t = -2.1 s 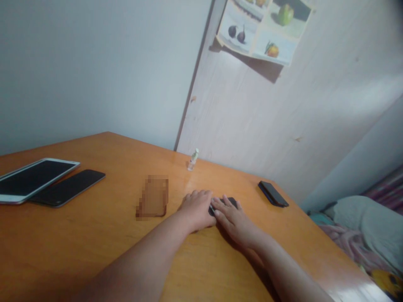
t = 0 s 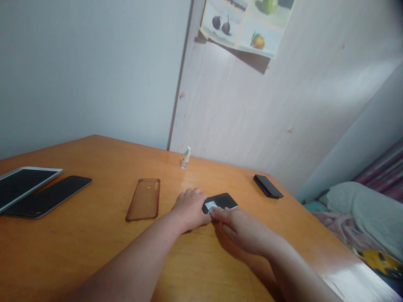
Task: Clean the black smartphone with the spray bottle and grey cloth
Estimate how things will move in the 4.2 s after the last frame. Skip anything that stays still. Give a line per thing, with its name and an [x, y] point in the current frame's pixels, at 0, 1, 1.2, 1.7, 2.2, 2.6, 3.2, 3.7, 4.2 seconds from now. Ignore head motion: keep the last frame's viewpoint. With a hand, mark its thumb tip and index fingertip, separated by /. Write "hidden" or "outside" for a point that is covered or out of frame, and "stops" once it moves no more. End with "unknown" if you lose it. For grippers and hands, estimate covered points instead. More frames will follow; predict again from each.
small grey cloth: [212, 210] hidden hidden [225, 199] [225, 203] [224, 199] [228, 203] hidden hidden
left hand: [211, 217]/[206, 205] [210, 216]/[206, 195] [209, 216]/[206, 199] [210, 217]/[206, 207] [210, 217]/[206, 208] [210, 217]/[206, 208] [210, 218]/[206, 208] [210, 218]/[205, 207] [209, 218]/[205, 185]
right hand: [223, 221]/[213, 218] [213, 213]/[203, 207] [220, 205]/[216, 201] [226, 204]/[223, 202] [227, 206]/[222, 205] [226, 206]/[222, 202] [229, 206]/[224, 204] [226, 200]/[222, 197] [216, 202]/[213, 196]

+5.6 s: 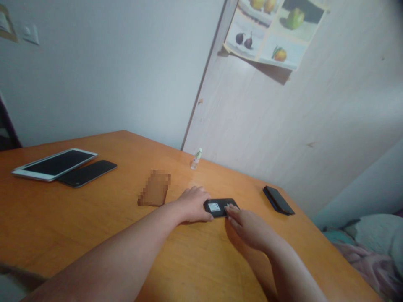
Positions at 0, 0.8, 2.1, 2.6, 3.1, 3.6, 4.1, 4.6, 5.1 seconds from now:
left hand: [213, 220]/[209, 205] [213, 219]/[210, 205] [210, 218]/[211, 200] [210, 217]/[212, 195] [210, 215]/[212, 188] [210, 215]/[212, 187] [209, 215]/[211, 188] [209, 216]/[212, 190] [209, 216]/[212, 198]
right hand: [229, 218]/[223, 212] [234, 213]/[230, 213] [231, 209]/[226, 207] [221, 210]/[214, 205] [213, 209]/[205, 202] [214, 209]/[209, 200] [214, 211]/[209, 202] [217, 210]/[211, 201] [217, 208]/[210, 200]

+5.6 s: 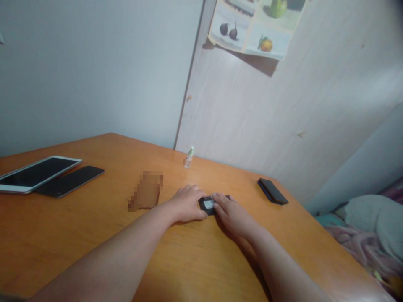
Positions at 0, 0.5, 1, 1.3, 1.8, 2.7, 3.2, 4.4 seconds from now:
small grey cloth: hidden hidden [228, 201] [208, 207] [215, 207] [218, 198] hidden hidden
left hand: [206, 215]/[206, 203] [206, 216]/[207, 202] [205, 216]/[207, 202] [205, 215]/[205, 202] [205, 215]/[205, 202] [202, 214]/[205, 190] [203, 213]/[205, 187] [203, 213]/[206, 201]
right hand: [216, 206]/[213, 198] [221, 208]/[218, 199] [227, 209]/[222, 206] [216, 223]/[207, 212] [221, 219]/[215, 217] [222, 212]/[213, 209] [212, 205]/[207, 203] [218, 201]/[220, 199]

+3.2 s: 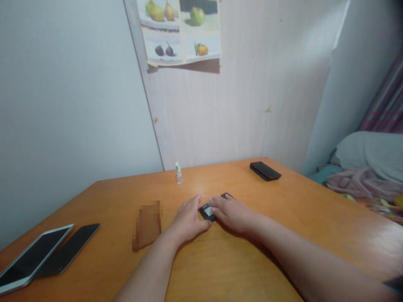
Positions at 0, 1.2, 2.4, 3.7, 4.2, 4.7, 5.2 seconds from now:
left hand: [207, 222]/[201, 197] [208, 222]/[207, 209] [209, 223]/[208, 209] [209, 222]/[206, 206] [208, 222]/[203, 199] stops
right hand: [212, 212]/[208, 210] [217, 205]/[219, 201] [220, 219]/[222, 218] [216, 212]/[211, 208] [217, 205]/[213, 200] [214, 209]/[210, 202] [222, 201]/[221, 196]

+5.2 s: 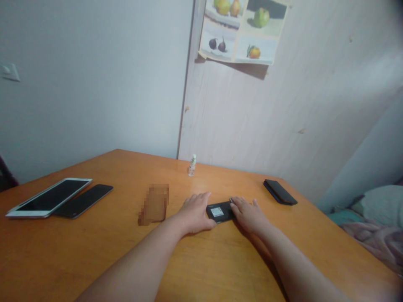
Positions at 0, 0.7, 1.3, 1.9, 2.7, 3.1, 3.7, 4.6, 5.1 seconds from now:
black smartphone with white label: [222, 211] [227, 212] [221, 215] [228, 211] [222, 235] [249, 264] [251, 277] [252, 282] [247, 272]
small grey cloth: hidden hidden [228, 203] [237, 196] [235, 210] [266, 233] [268, 260] [262, 258] [262, 255]
left hand: [213, 223]/[211, 194] [217, 228]/[213, 201] [217, 229]/[208, 211] [213, 228]/[210, 204] [206, 251]/[208, 234] [227, 281]/[233, 265] [232, 283]/[233, 282] [239, 286]/[239, 285] [241, 275]/[238, 272]
right hand: [230, 206]/[228, 200] [219, 216]/[213, 208] [230, 210]/[225, 203] [237, 198]/[232, 196] [235, 214]/[230, 205] [271, 242]/[262, 226] [277, 273]/[263, 245] [266, 269]/[257, 246] unknown

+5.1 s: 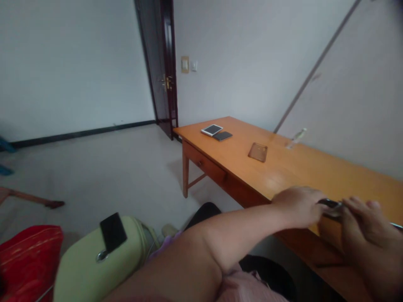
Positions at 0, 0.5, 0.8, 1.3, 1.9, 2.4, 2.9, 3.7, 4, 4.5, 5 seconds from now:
black smartphone with white label: [337, 211] [339, 210] [331, 207] [326, 214] [343, 226] [306, 204] [317, 215] [330, 221] [327, 224] [321, 229] [346, 240]
small grey cloth: [366, 212] [367, 211] [368, 211] [389, 227] outside outside [321, 225] [352, 226] outside [346, 222] [324, 224]
left hand: [330, 207]/[324, 209] [324, 205]/[323, 207] [317, 198]/[317, 201] [306, 200]/[298, 195] [320, 251]/[327, 191] [278, 212]/[293, 180] [282, 219]/[304, 192] [300, 226]/[319, 199] [293, 227]/[320, 203] [300, 235]/[326, 213] [307, 237]/[323, 212]

